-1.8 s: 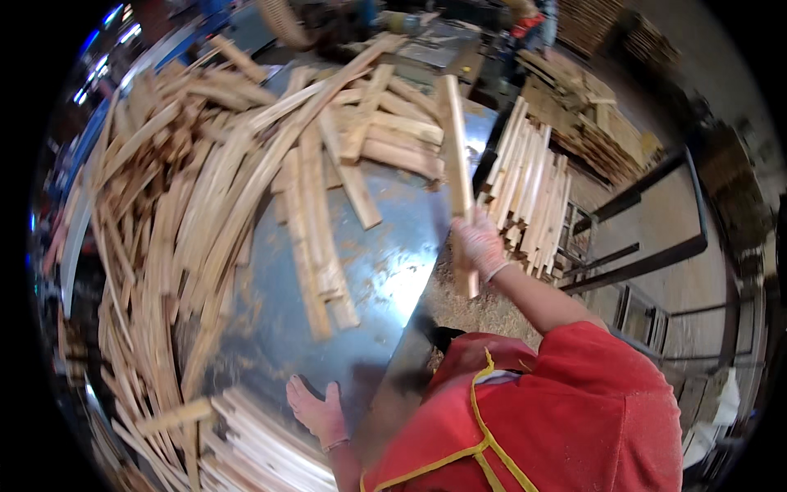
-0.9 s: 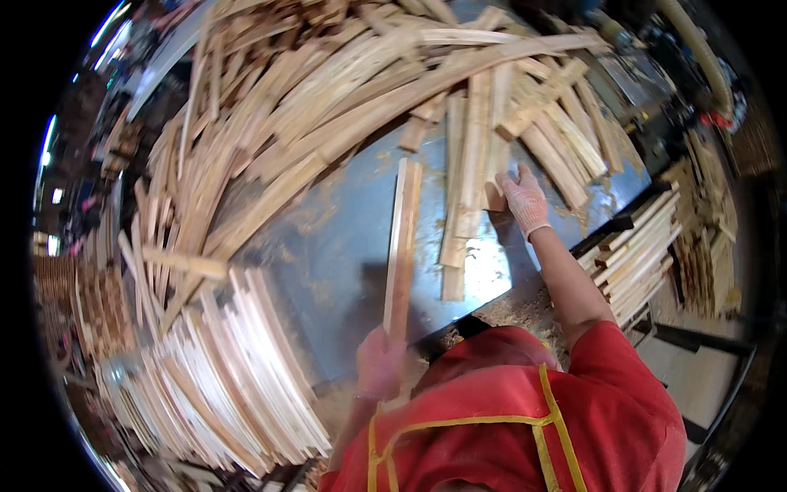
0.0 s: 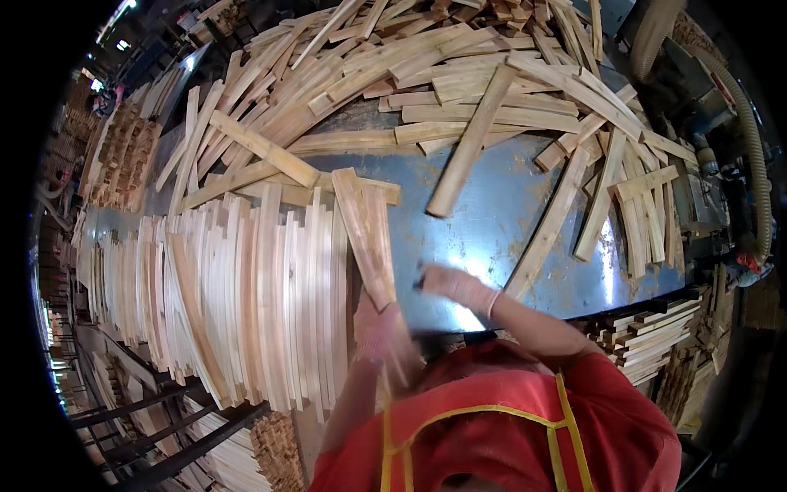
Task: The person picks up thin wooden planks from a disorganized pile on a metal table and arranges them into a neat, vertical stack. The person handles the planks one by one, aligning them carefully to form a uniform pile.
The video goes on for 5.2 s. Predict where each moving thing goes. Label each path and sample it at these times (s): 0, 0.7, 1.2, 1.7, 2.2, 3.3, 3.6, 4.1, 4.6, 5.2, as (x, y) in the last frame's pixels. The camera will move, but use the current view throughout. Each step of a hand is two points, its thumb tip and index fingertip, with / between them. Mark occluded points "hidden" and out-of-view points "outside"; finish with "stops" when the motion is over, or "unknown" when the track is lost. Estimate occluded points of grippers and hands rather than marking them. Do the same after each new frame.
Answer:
tan wooden plank: (382, 271) (361, 266) (356, 262) (356, 262) hidden hidden hidden hidden hidden hidden
flat wooden plank: (363, 246) (343, 266) hidden hidden hidden hidden hidden hidden hidden hidden
brownish wooden plank: (472, 139) (469, 109) (340, 270) (368, 278) (363, 274) hidden hidden hidden hidden hidden
thin wooden plank: (350, 141) (350, 141) (350, 141) (355, 170) (402, 270) (373, 292) (373, 292) hidden hidden hidden
tan wooden plank: hidden (508, 197) (508, 197) (508, 197) (508, 197) (455, 236) (456, 270) (378, 302) (379, 271) hidden
light wooden plank: hidden hidden hidden hidden (590, 206) (590, 202) (594, 198) (435, 274) (406, 276) hidden
wide yellowish wooden plank: hidden hidden hidden hidden hidden (438, 141) (438, 141) (438, 141) (383, 174) (507, 221)
left hand: (389, 305)/(371, 281) (367, 323)/(333, 297) (377, 308)/(361, 291) (371, 343)/(350, 319) (425, 300)/(409, 284) (437, 308)/(419, 282) (450, 322)/(448, 312) (393, 378)/(378, 360) (406, 338)/(382, 316) (385, 336)/(374, 306)
right hand: (420, 292)/(419, 282) (484, 162)/(499, 131) (398, 301)/(397, 263) (416, 179)/(407, 162) (440, 376)/(424, 343) (570, 202)/(558, 159) (578, 218)/(575, 198) (417, 217)/(434, 215) (387, 182)/(405, 174) (515, 236)/(508, 219)

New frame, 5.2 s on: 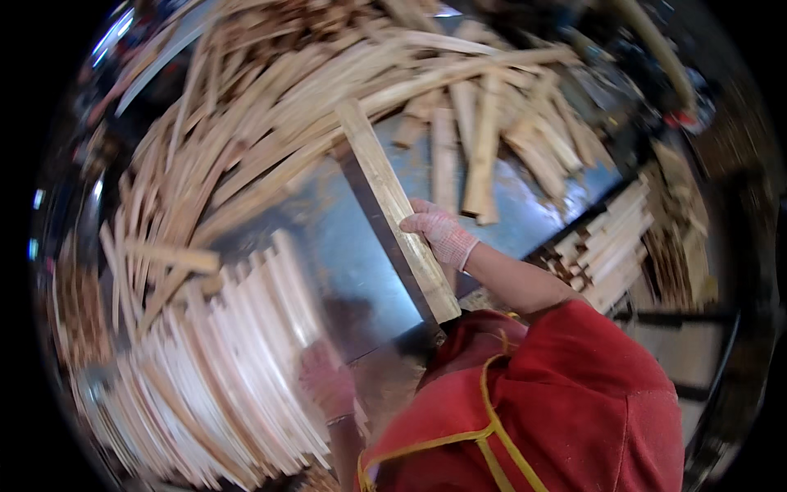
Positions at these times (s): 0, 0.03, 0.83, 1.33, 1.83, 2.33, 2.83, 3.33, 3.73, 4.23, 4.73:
wide yellowish wooden plank: (397, 212) (418, 209) hidden hidden hidden hidden hidden hidden hidden hidden hidden
pinkish wooden plank: (444, 166) (444, 166) (450, 180) (420, 260) (319, 317) hidden hidden hidden hidden hidden hidden
short wooden plank: (529, 108) (529, 108) (529, 108) (537, 120) (392, 262) (321, 291) (320, 296) hidden hidden hidden hidden
knotty wooden plank: hidden hidden hidden (339, 164) (339, 164) (316, 157) (344, 184) (341, 304) (334, 294) hidden hidden
tan wooden plank: hidden hidden hidden (454, 117) (454, 117) (454, 117) (330, 251) (331, 307) hidden hidden hidden
pair of wooden planks: (483, 145) (483, 145) (483, 145) (483, 145) (483, 145) (483, 145) (483, 145) (483, 145) (489, 143) (432, 227) (379, 281)
yellowish wooden plank: hidden hidden hidden hidden hidden hidden hidden (470, 98) (470, 98) (439, 100) (383, 264)
left hand: (339, 367)/(317, 344) (339, 368)/(315, 344) (447, 259)/(425, 214) (417, 354)/(397, 332) (355, 368)/(326, 355) (360, 352)/(325, 335) (380, 307)/(336, 293) (384, 355)/(353, 339) (397, 339)/(362, 318) (431, 307)/(402, 281) (421, 347)/(392, 335)
right hand: (405, 223)/(395, 209) (426, 221)/(417, 207) (605, 195)/(615, 190) (529, 133)/(535, 126) (421, 314)/(400, 280) (379, 204)/(370, 174) (397, 201)/(387, 168) (368, 343)/(363, 329) (470, 175)/(476, 173) (421, 161)/(403, 142) (389, 242)/(391, 219)

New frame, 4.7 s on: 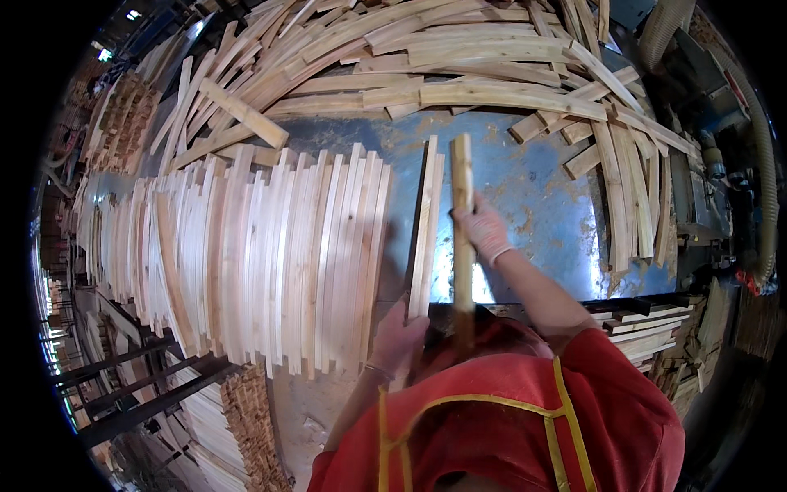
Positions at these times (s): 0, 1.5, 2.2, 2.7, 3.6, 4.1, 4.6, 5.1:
pair of wooden planks: (424, 240) (405, 224) (404, 217) hidden hidden hidden hidden hidden
yellowish wooden plank: (462, 234) (423, 246) (440, 182) (422, 184) hidden hidden hidden hidden
short brownish wooden plank: hidden (627, 138) (540, 158) (481, 147) (633, 320) (632, 334) hidden hidden
light wooden plank: hidden hidden hidden hidden (566, 147) (566, 147) (489, 120) (461, 227)
left hand: (424, 321)/(405, 294) (419, 298)/(392, 260) (405, 297)/(404, 273) (412, 296)/(409, 269) (410, 299)/(404, 277) (397, 269)/(386, 236) (417, 268)/(409, 238) (404, 277)/(375, 255)
right hand: (455, 211)/(467, 192) (418, 237)/(427, 241) (544, 173)/(536, 152) (488, 181)/(487, 132) (630, 311)/(632, 305) (657, 305)/(665, 305) (520, 131)/(513, 102) (454, 253)/(467, 234)

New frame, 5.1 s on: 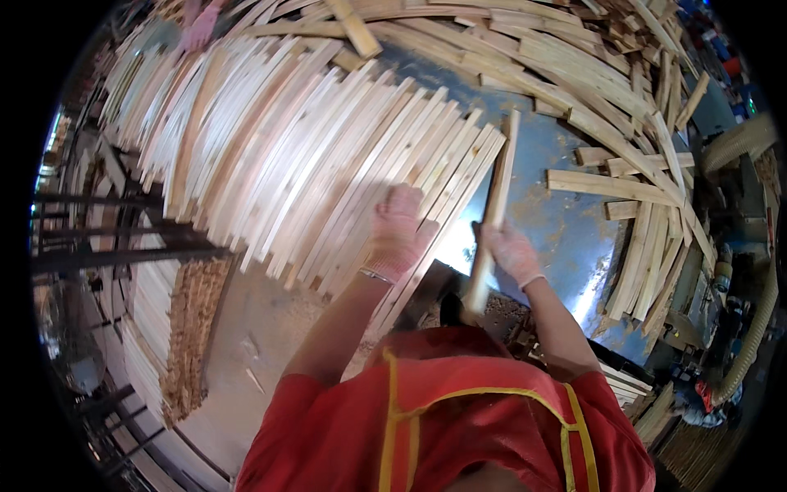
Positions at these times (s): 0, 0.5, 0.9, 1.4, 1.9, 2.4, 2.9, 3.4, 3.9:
bundle of wooden planks: (424, 203) (444, 208) (459, 215) (585, 48) (455, 211) (446, 210) (431, 206) (435, 191) (431, 194)
yellow-edged wooden plank: hidden hidden hidden hidden (464, 222) (436, 230) (415, 210) (390, 151) (219, 124)
left hand: (428, 228)/(412, 194) (375, 304)/(381, 302) (430, 205)/(402, 189) (532, 113)/(472, 37) (400, 188)/(402, 163) (378, 229)/(380, 212) (373, 297)/(380, 298) (351, 233)/(351, 193) (246, 173)/(232, 150)
right hand: (484, 227)/(497, 220) (499, 196)/(514, 193) (502, 195)/(508, 188) (632, 133)/(636, 116) (508, 240)/(519, 215) (479, 218)/(486, 209) (474, 208)/(478, 215) (473, 213)/(491, 198) (462, 209)/(479, 198)

